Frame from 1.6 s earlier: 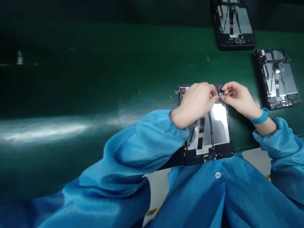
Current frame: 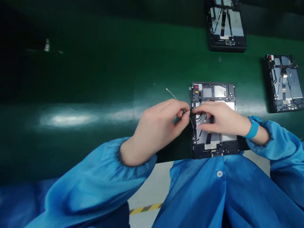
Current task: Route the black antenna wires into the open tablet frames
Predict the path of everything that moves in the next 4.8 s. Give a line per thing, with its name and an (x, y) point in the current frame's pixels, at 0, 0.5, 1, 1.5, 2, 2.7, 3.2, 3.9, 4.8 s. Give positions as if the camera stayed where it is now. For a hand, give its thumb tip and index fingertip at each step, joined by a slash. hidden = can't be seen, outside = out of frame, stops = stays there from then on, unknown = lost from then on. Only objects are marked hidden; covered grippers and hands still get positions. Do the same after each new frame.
left hand: (186, 113)/(190, 116) (195, 129)/(193, 110) (196, 132)/(192, 112) (195, 131)/(189, 112) (196, 130)/(191, 112) (197, 132)/(191, 112) (196, 134)/(191, 112) (197, 135)/(192, 112) (198, 123)/(191, 112)
right hand: (199, 121)/(196, 116) (203, 115)/(204, 123) (194, 110)/(192, 115) (194, 111)/(192, 116) (194, 119)/(194, 123) (203, 119)/(202, 124) (199, 118)/(200, 123) (197, 117)/(197, 120) (194, 110)/(194, 114)

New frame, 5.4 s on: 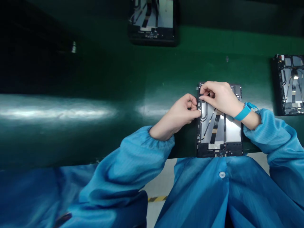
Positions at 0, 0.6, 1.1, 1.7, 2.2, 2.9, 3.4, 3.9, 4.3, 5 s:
open black tablet frame: (220, 120) (220, 120) (220, 120) (156, 104) (130, 72) hidden hidden hidden hidden hidden
open black tablet frame: (153, 16) (153, 16) (153, 16) (153, 16) (191, 57) (223, 92) (223, 124) (224, 123) (224, 121) (222, 124)
left hand: (200, 116)/(195, 105) (202, 104)/(193, 93) (204, 98)/(196, 93) (111, 29)/(99, 21) unknown
right hand: (202, 97)/(200, 96) (207, 96)/(202, 96) (233, 100)/(236, 89) (180, 110)/(183, 102) (221, 96)/(219, 95) (251, 73)/(252, 70) (222, 82)/(227, 88) (218, 88)/(215, 88) (220, 105)/(219, 107) (220, 109)/(218, 110)

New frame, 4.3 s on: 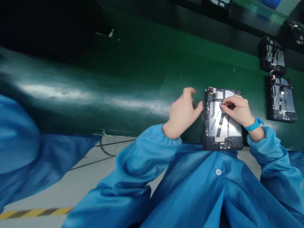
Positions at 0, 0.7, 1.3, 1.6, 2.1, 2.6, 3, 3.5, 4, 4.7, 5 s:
open black tablet frame: (224, 118) (222, 121) (222, 122) (221, 122) (220, 122) (218, 121) (218, 121) (218, 121) (220, 123) (221, 122) (222, 117)
left hand: (199, 105)/(195, 98) (206, 104)/(204, 102) (206, 96)/(207, 101) (215, 106)/(213, 104) (212, 112)/(212, 111) (218, 115)/(213, 118) (227, 104)/(227, 106) (230, 102)/(230, 105) (229, 100)/(228, 104) (220, 95)/(223, 93) (192, 123)/(196, 123)
right hand: (222, 104)/(221, 105) (222, 107)/(221, 107) (230, 103)/(231, 102) (233, 103)/(230, 103) (234, 109)/(233, 108) (234, 106)/(237, 104) (234, 104)/(238, 104) (237, 102)/(243, 101) (233, 104)/(236, 100) (237, 104)/(240, 98) (219, 114)/(216, 107)

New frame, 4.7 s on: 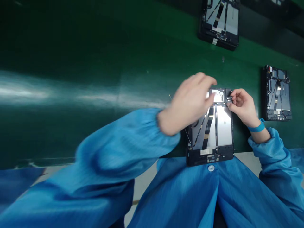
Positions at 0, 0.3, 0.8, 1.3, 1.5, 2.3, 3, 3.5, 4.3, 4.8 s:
open black tablet frame: (210, 127) (211, 125) (212, 123) (211, 123) (211, 122) (210, 124) (211, 125) (211, 126) (119, 101) (2, 69)
open black tablet frame: (220, 21) (220, 21) (220, 21) (220, 21) (220, 21) (220, 21) (220, 21) (220, 21) (220, 21) outside
left hand: (207, 96)/(212, 92) (173, 132)/(178, 132) (190, 140)/(186, 115) (193, 141)/(186, 119) (192, 140)/(185, 119) (191, 127)/(184, 118) (190, 114)/(182, 103) (198, 104)/(185, 99) unknown
right hand: (229, 104)/(232, 97) (207, 122)/(203, 113) (200, 132)/(200, 138) (193, 116)/(189, 121) (193, 114)/(188, 120) (191, 110)/(188, 114) (195, 100)/(190, 101) (202, 98)/(196, 98) (213, 111)/(216, 95) (216, 105)/(215, 96)

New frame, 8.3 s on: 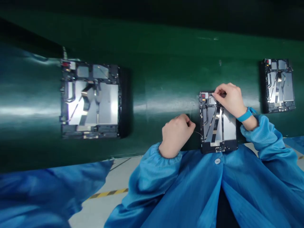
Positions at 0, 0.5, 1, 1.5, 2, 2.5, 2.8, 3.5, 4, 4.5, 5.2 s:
left hand: (188, 122)/(189, 122) (200, 109)/(200, 107) (202, 110)/(200, 106) (201, 110)/(199, 108) (203, 104)/(202, 110) (211, 111)/(207, 111) (220, 114)/(213, 114) (229, 104)/(229, 108) (231, 105)/(231, 108) (227, 104)/(228, 107) (229, 102)/(229, 106)
right hand: (215, 93)/(214, 96) (222, 107)/(219, 110) (220, 110)/(219, 116) (220, 112)/(218, 117) (223, 112)/(220, 116) (228, 102)/(224, 106) (230, 108)/(230, 111) (235, 106)/(239, 107) stops

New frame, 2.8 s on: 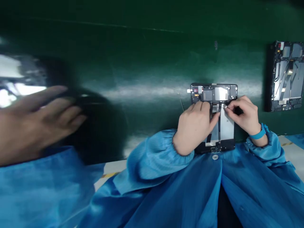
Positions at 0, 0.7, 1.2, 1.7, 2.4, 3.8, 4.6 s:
left hand: (216, 113)/(208, 112) (226, 101)/(226, 105) (229, 103)/(228, 106) (225, 100)/(225, 104) (227, 99)/(226, 103) (226, 98)/(227, 101) (192, 125)/(193, 126)
right hand: (228, 107)/(228, 111) (233, 104)/(238, 105) (235, 104)/(241, 106) (233, 104)/(240, 105) (234, 104)/(240, 104) (231, 102)/(236, 100) (199, 133)/(195, 126)

